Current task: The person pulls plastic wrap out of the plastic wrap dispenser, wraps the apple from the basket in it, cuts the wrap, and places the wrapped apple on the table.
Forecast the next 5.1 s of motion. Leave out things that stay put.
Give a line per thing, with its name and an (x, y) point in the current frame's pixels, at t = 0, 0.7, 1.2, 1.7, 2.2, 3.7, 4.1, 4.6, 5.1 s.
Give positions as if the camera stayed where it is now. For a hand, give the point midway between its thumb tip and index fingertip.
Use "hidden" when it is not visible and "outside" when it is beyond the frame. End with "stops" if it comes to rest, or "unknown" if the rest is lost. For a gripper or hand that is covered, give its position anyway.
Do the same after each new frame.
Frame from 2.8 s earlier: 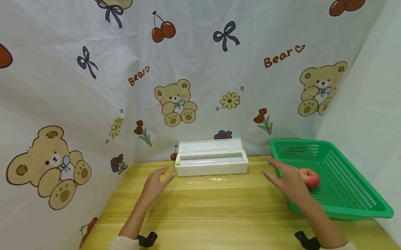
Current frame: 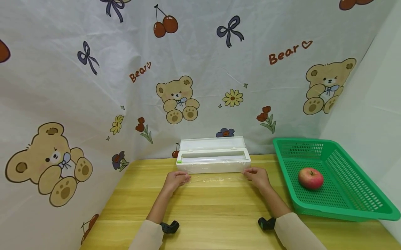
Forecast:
clear plastic wrap: (216, 174) (215, 174) (215, 173) (215, 171) (216, 169) (215, 167) stops
left hand: (191, 176) (191, 178) (188, 177) (187, 174) (186, 174) (183, 170) (183, 169) (182, 168) (181, 166)
right hand: (247, 174) (247, 174) (248, 173) (249, 172) (249, 171) (253, 168) (253, 166) (254, 165) (255, 163)

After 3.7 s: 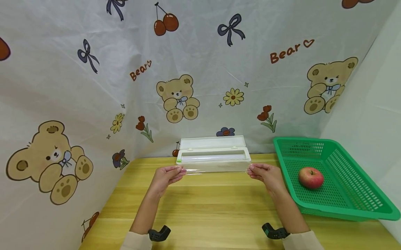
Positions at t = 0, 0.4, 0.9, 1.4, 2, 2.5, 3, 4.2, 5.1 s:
clear plastic wrap: (216, 166) (216, 165) (216, 164) (216, 164) (216, 165) (215, 168) (216, 173) (216, 182) (217, 187)
left hand: (183, 169) (183, 168) (182, 166) (181, 165) (180, 167) (178, 172) (178, 178) (176, 196) (176, 206)
right hand: (253, 167) (253, 165) (254, 164) (255, 162) (256, 163) (256, 169) (259, 177) (263, 194) (265, 205)

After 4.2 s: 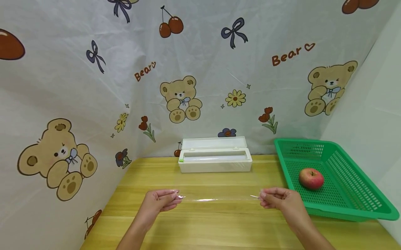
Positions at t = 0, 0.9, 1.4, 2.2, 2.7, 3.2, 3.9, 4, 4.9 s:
clear plastic wrap: (219, 181) (220, 186) (219, 189) (219, 191) (220, 193) (219, 195) (219, 197) stops
left hand: (179, 194) (179, 205) (179, 209) (181, 213) (181, 216) (184, 218) (182, 223) (182, 224) (174, 210)
right hand: (264, 193) (267, 204) (268, 209) (268, 213) (265, 217) (265, 218) (262, 224) (263, 225) (267, 214)

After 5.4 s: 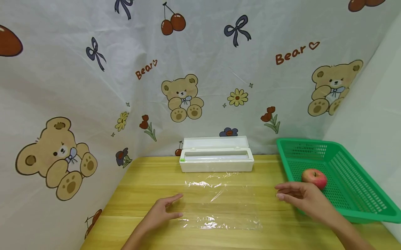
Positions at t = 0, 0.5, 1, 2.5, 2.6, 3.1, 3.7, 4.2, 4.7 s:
right hand: (280, 192) (301, 178) (318, 174) (326, 173) (325, 174) (321, 174) (321, 177) (321, 176) (323, 173)

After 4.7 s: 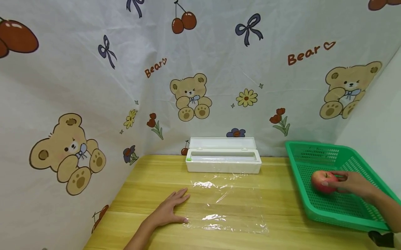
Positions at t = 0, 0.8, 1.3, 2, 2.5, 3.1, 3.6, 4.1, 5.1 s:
red apple: (325, 182) (331, 174) (339, 170) (333, 168) (322, 169) (305, 173) (290, 177) (279, 180) (257, 184)
right hand: (335, 178) (340, 170) (348, 167) (341, 165) (329, 165) (311, 169) (296, 173) (283, 176) (260, 180)

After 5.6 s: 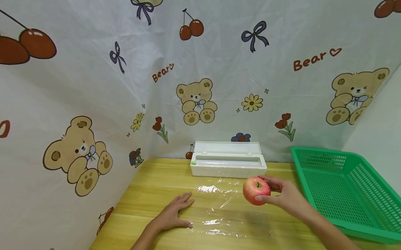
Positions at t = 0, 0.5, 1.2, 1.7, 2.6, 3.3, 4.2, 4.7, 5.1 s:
red apple: (257, 191) (252, 191) (241, 191) (236, 193) (228, 197) stops
right hand: (260, 188) (256, 188) (244, 188) (238, 191) (230, 195) (230, 195) (229, 197) (234, 196) (243, 204)

